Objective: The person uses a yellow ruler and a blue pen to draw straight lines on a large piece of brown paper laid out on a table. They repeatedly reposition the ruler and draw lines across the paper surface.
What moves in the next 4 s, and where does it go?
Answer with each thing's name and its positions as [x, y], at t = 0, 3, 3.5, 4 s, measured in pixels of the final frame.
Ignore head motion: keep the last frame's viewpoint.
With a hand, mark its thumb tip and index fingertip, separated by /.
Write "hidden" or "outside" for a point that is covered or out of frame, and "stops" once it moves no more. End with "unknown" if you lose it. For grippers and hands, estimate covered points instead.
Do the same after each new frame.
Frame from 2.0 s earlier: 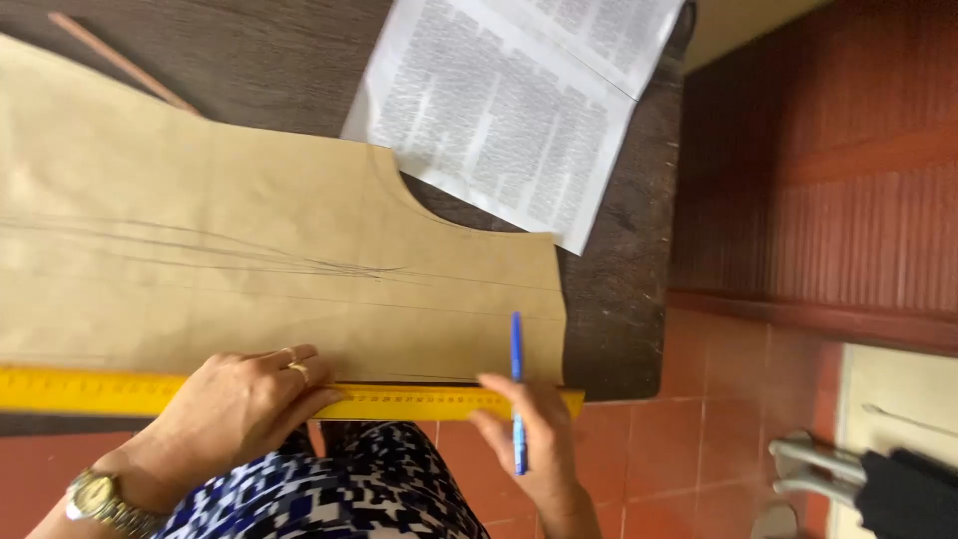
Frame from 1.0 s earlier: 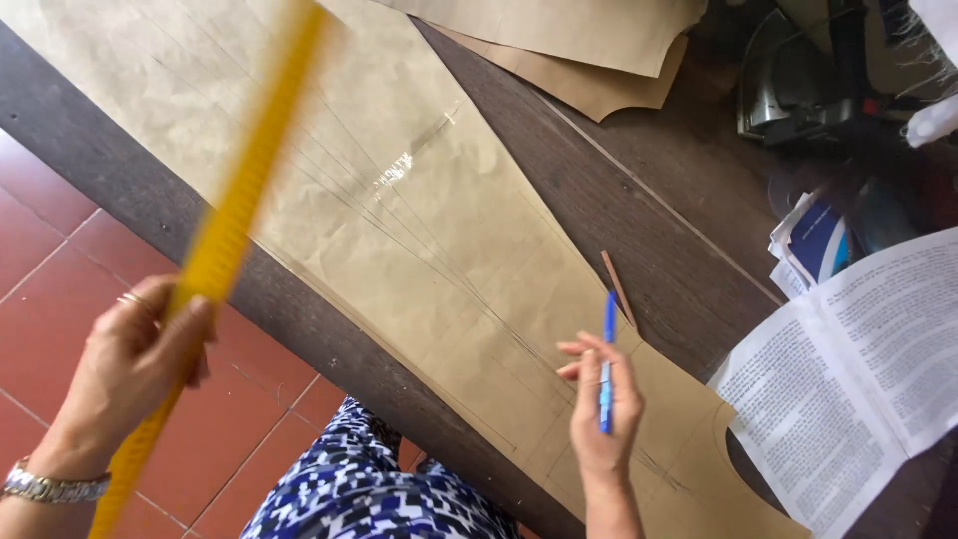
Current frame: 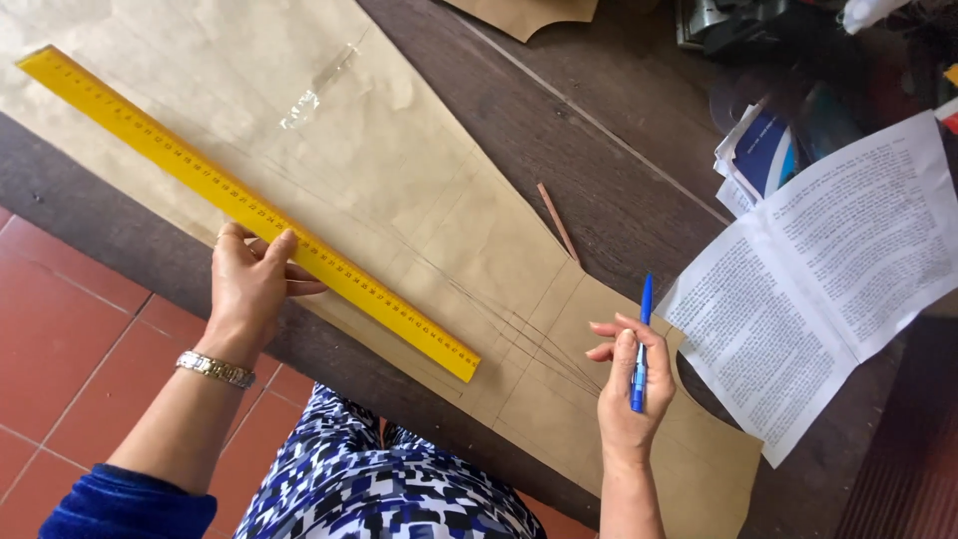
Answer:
yellow ruler: [257, 219] [79, 175] outside outside
blue pen: [642, 344] hidden [74, 9] [19, 14]
left hand: [290, 230]/[275, 236] [73, 192]/[58, 165] outside outside

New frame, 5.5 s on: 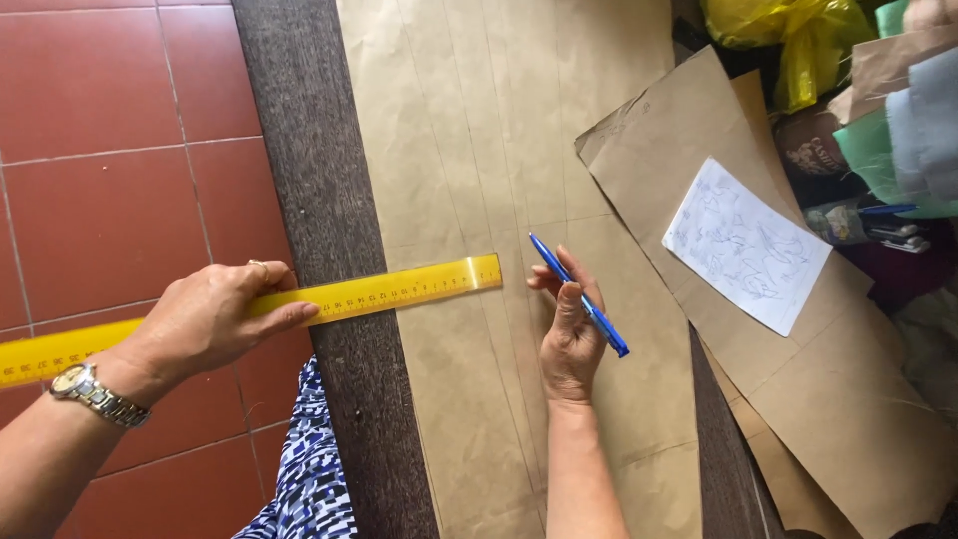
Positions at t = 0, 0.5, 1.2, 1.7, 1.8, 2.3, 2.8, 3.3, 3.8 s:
yellow ruler: [202, 326] [184, 331] [189, 328] [191, 328] [193, 327] [197, 324] [222, 316] stops
blue pen: [579, 295] [585, 309] [580, 309] [581, 311] [583, 311] [585, 310] [577, 308] [569, 310] [606, 319]
right hand: [573, 288]/[558, 254] [548, 286]/[551, 280] [550, 288]/[544, 278] [549, 289]/[543, 282] [552, 290]/[545, 282] [553, 291]/[542, 290] [543, 290]/[534, 287] [539, 294]/[531, 287] [578, 303]/[565, 297]

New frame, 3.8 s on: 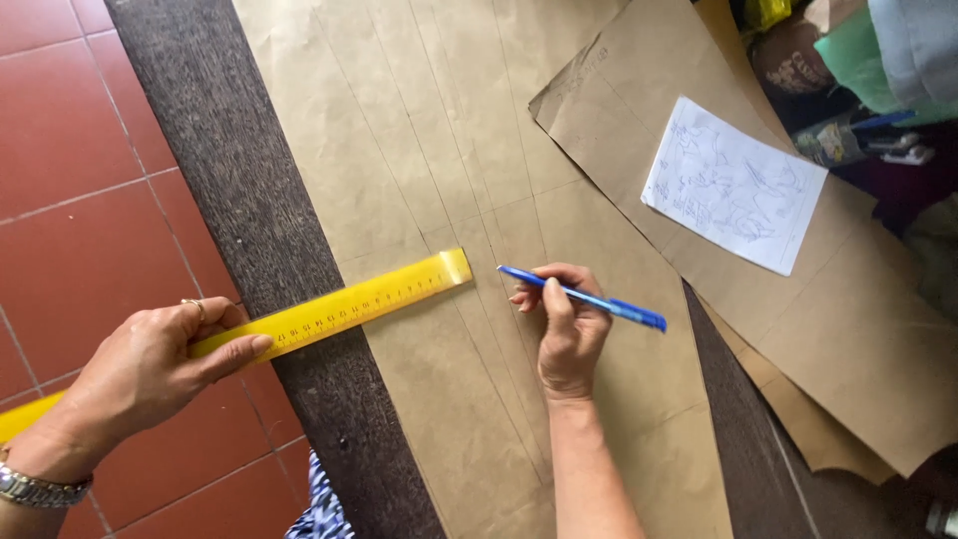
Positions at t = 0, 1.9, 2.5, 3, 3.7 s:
yellow ruler: [172, 367] [468, 382] [553, 517] [545, 514] [547, 502]
blue pen: [582, 298] outside outside outside outside
right hand: [550, 286]/[535, 281] outside outside outside outside

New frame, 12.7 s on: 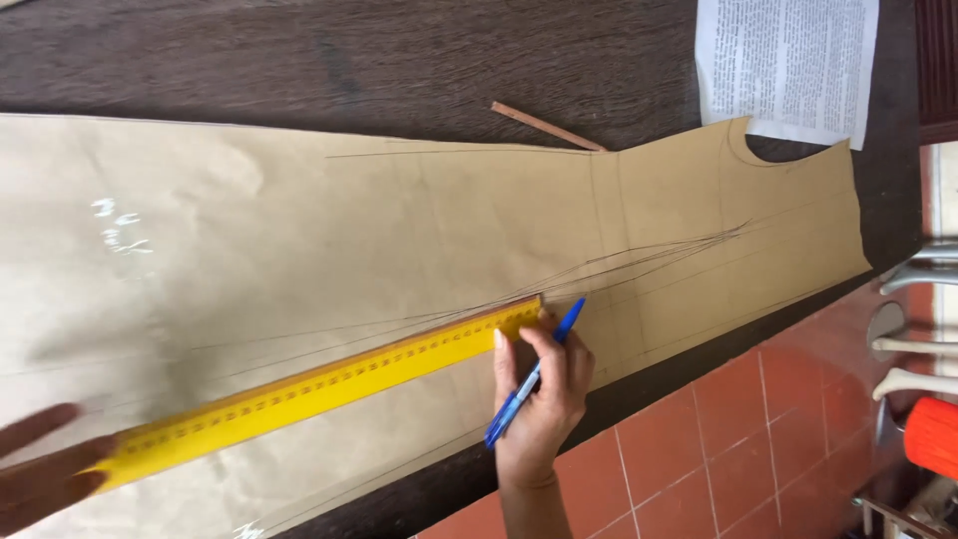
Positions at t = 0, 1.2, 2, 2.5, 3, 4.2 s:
yellow ruler: [322, 389] [209, 425] [202, 424] [194, 427] [182, 431] [237, 422]
blue pen: [534, 373] outside outside outside outside [470, 393]
left hand: outside/[79, 421] outside/[164, 450] outside/[168, 443] outside/[154, 457] outside/[80, 490] outside/[75, 521]
right hand: [501, 334]/[524, 330] outside outside outside outside [449, 378]/[451, 362]

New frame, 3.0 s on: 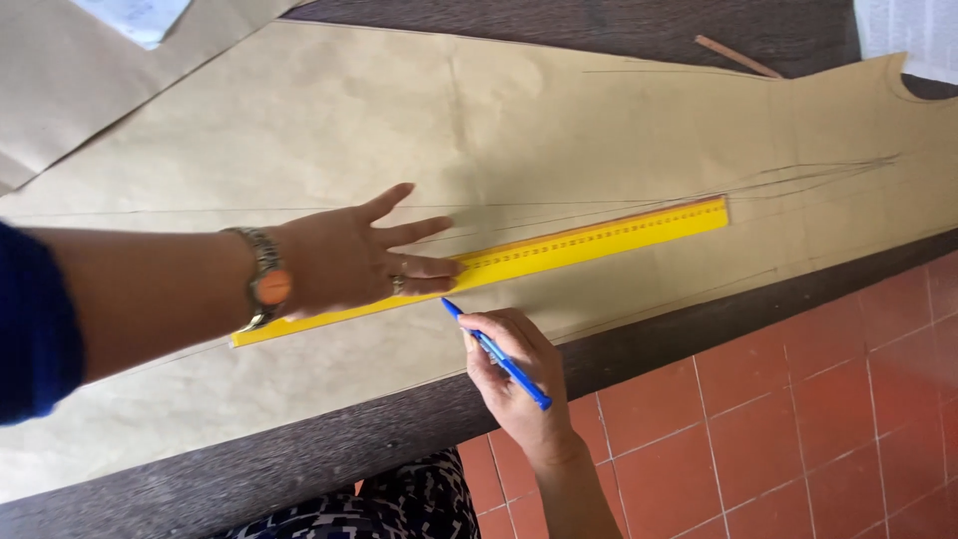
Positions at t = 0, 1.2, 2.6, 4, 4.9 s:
yellow ruler: [486, 266] [547, 247] [547, 250] [471, 271] [298, 431]
blue pen: [495, 352] [695, 255] [741, 269] [682, 337] [498, 352]
left hand: [348, 281]/[446, 285] [388, 267]/[500, 265] [564, 230]/[620, 236] [483, 273]/[509, 210] [217, 457]/[167, 464]
right hand: [468, 338]/[461, 320] [671, 249]/[685, 226] [724, 252]/[730, 224] [664, 321]/[628, 328] [481, 373]/[459, 337]

